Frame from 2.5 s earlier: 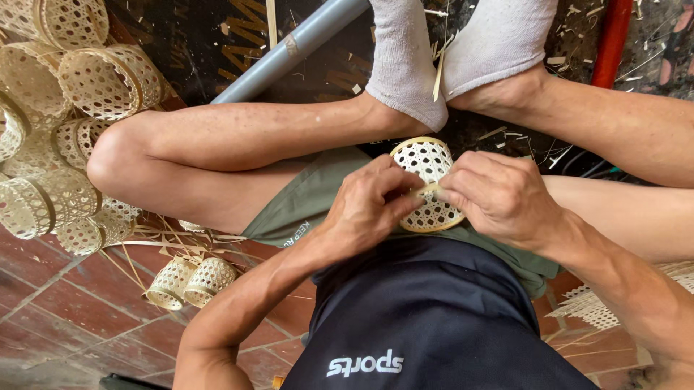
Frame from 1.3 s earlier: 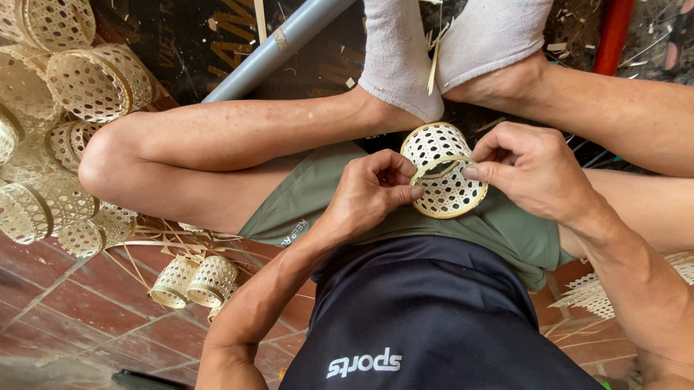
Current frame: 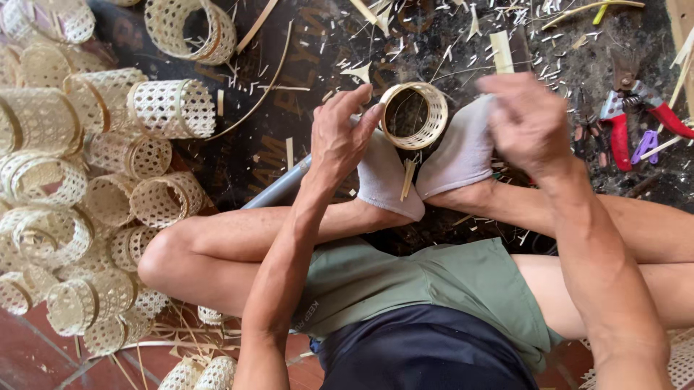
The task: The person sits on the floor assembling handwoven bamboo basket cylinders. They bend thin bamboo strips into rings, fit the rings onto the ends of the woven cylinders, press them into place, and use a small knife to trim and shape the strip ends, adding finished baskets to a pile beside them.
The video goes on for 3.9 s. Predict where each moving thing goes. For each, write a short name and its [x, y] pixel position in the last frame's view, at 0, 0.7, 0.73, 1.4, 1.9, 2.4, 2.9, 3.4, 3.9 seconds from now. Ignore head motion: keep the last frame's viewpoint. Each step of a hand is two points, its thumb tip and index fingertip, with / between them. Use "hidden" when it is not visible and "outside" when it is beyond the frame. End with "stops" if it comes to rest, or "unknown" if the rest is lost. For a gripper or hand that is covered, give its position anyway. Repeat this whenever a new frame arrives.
woven bamboo cylinder with rim rings: [413, 115] [413, 115] [413, 115] [430, 113] [427, 120] [428, 107] [425, 160] [387, 165] [391, 164]
gray plastic pipe: [282, 188] [298, 139] [296, 131] [471, 106] [449, 84] [608, 93] [574, 130] stops
left hand: [377, 112]/[370, 91] [308, 162]/[293, 132] [309, 156]/[291, 123] [416, 158]/[403, 86] [418, 157]/[408, 95] [402, 78]/[404, 78] [399, 163]/[411, 146] [393, 185]/[390, 162] [392, 182]/[388, 161]
right hand: [498, 97]/[489, 90] [558, 89]/[547, 81] [545, 97]/[532, 85] [554, 120]/[541, 101] [486, 103]/[483, 89] [500, 148]/[494, 134] [475, 141]/[465, 131] [426, 175]/[425, 146] [430, 171]/[426, 145]

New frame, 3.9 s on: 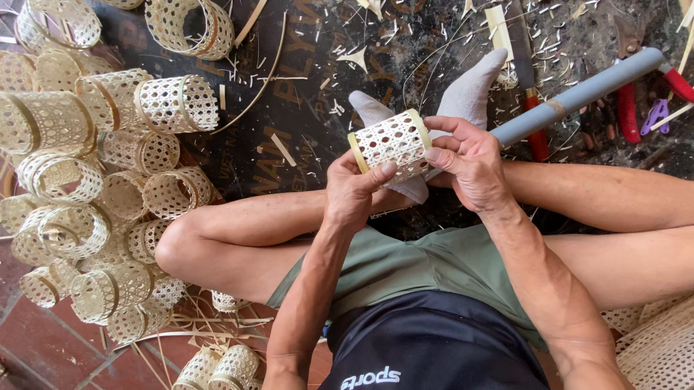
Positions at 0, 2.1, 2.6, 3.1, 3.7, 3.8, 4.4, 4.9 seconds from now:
woven bamboo cylinder with rim rings: [390, 147] [422, 93] [519, 46] [480, 91] [428, 134] [433, 137] [433, 150] [429, 166]
right hand: [429, 152]/[425, 126] [495, 103]/[497, 89] [567, 49]/[555, 52] [532, 58]/[511, 64] [447, 122]/[454, 98] [450, 113]/[450, 101] [447, 147]/[453, 132] [447, 171]/[462, 160]

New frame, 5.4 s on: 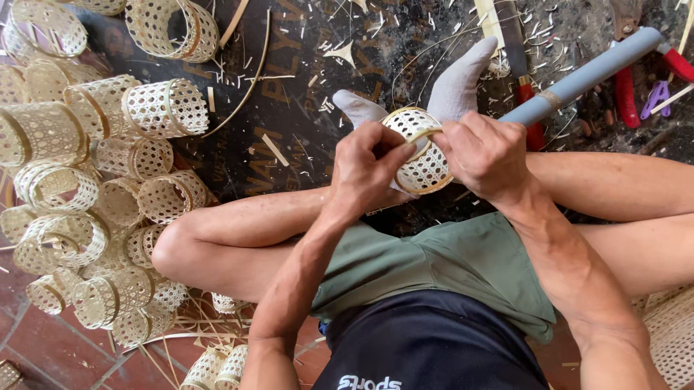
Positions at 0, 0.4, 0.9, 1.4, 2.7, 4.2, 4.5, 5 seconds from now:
woven bamboo cylinder with rim rings: [418, 151] [417, 143] [418, 142] [420, 143] [391, 53] [400, 126] [408, 122] [418, 107]
left hand: [410, 146]/[398, 143] [402, 121]/[394, 125] [390, 138]/[413, 110] [396, 137]/[402, 117] [390, 104]/[373, 9] [364, 103]/[377, 85] [373, 154]/[357, 120] [410, 172]/[410, 156]
right hand: [437, 133]/[448, 132] [432, 108]/[450, 115] [447, 129]/[443, 111] [448, 122]/[448, 120] [427, 42]/[433, 11] [445, 166]/[450, 145] [429, 154]/[445, 145] [443, 161]/[448, 145]

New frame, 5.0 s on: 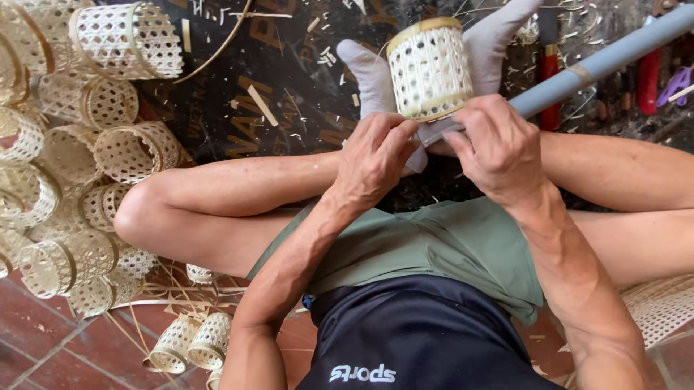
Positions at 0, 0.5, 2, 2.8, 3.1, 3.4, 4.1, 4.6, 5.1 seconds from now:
woven bamboo cylinder with rim rings: [430, 71] [418, 1] [416, 22] [426, 46] [426, 39] [445, 35] [437, 31] outside [427, 21]
left hand: [411, 145]/[415, 127] outside outside [406, 49]/[405, 34] [404, 39]/[401, 18] [401, 62]/[391, 6] [392, 41]/outside [419, 43]/[424, 28] [415, 63]/[413, 23]
right hand: [449, 135]/[459, 118] outside outside [450, 48]/[455, 26] [454, 33]/[457, 19] [501, 22]/[501, 5] [493, 34]/[486, 17] outside outside

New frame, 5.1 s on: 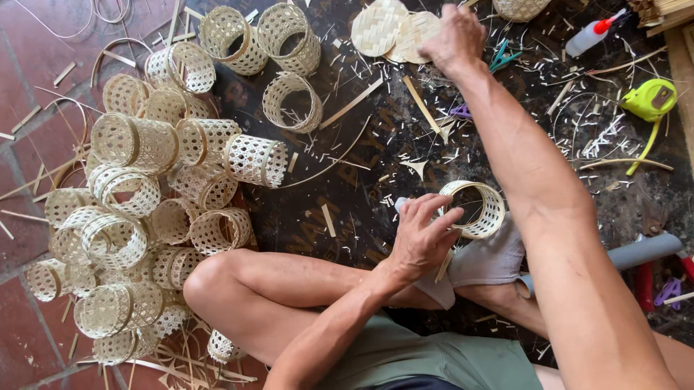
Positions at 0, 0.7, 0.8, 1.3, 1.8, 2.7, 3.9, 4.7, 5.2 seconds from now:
woven bamboo cylinder with rim rings: [471, 210] [477, 210] [477, 208] [480, 203] [473, 212] [478, 214] [487, 223] [481, 230] [486, 224]
round woven bamboo base disc: [425, 37] [488, 214] [484, 211] [488, 204] [486, 208] [483, 215] hidden hidden hidden
left hand: [456, 232]/[461, 211] [453, 223]/[450, 195] [454, 220]/[456, 198] [462, 210]/[464, 186] [452, 207]/[462, 187] [456, 227]/[464, 203] [484, 181]/[486, 187] [480, 172]/[489, 193] [476, 178]/[490, 190]
right hand: [415, 36]/[433, 2] [508, 214]/[512, 207] [501, 209]/[503, 204] [497, 207]/[498, 205] [482, 193]/[479, 191] [500, 215]/[509, 194] [465, 255]/[474, 215] [457, 263]/[466, 247] [471, 245]/[469, 213]

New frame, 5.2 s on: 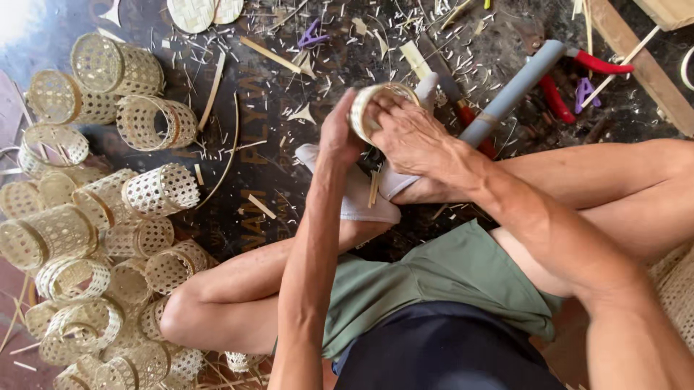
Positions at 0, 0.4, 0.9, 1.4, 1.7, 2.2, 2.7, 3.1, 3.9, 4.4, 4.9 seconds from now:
woven bamboo cylinder with rim rings: [383, 115] [388, 128] [388, 135] [382, 121] [379, 122] [384, 121] [384, 129] [384, 133] [386, 133] [386, 143] [380, 126]
round woven bamboo base disc: hidden hidden hidden [394, 118] hidden hidden hidden hidden hidden hidden [372, 125]
left hand: [352, 79]/[373, 83] [361, 90]/[377, 90] [360, 95]/[373, 100] [349, 86]/[367, 87] [345, 89]/[358, 87] [358, 81]/[382, 86] [359, 83]/[375, 90] [360, 86]/[372, 92] [356, 93]/[370, 100] [368, 97]/[381, 107] [355, 90]/[376, 93]
right hand: [375, 141]/[358, 114] [373, 151]/[368, 131] [379, 162]/[384, 140] [386, 158]/[384, 114] [359, 155]/[361, 107] [392, 165]/[390, 133] [370, 146]/[356, 116] [371, 154]/[359, 131] [383, 159]/[375, 120] [378, 180]/[379, 158] [385, 154]/[380, 132]

